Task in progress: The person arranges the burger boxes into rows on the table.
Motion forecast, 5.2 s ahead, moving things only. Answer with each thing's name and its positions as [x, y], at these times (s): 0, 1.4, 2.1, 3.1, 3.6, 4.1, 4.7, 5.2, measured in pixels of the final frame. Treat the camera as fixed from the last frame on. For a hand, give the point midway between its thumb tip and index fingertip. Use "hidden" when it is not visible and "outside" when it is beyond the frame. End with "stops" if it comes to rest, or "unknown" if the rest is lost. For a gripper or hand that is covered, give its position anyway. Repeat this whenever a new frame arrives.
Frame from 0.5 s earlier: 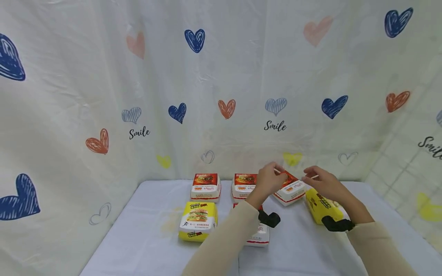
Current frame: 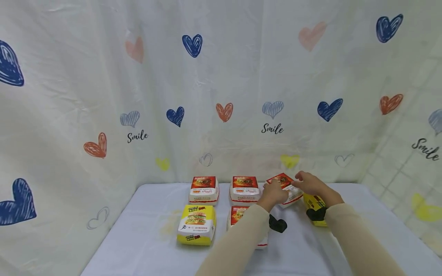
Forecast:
yellow burger box: [319, 209] [319, 209] [319, 209] [333, 214] [333, 215] [333, 222] [330, 227] [327, 228]
left hand: [288, 188] [288, 191] [289, 191] [322, 202] [330, 214] [332, 219] [327, 224] [322, 225]
right hand: [301, 181] [309, 192] [310, 193] [346, 194] [351, 203] [350, 210] [343, 211] [339, 215]

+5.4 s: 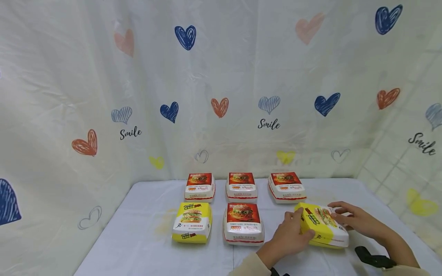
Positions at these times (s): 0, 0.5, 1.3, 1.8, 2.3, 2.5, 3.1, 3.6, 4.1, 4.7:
yellow burger box: [323, 225] [320, 225] [318, 227] [317, 227] [315, 227] [312, 227] [311, 227] stops
left hand: [318, 221] [314, 219] [306, 219] [305, 217] [304, 216] [303, 215] [301, 214] [299, 213] [298, 212] [301, 209]
right hand: [336, 211] [335, 213] [339, 219] [340, 220] [333, 218] [331, 217] [328, 216] [326, 216] [324, 215] [329, 213]

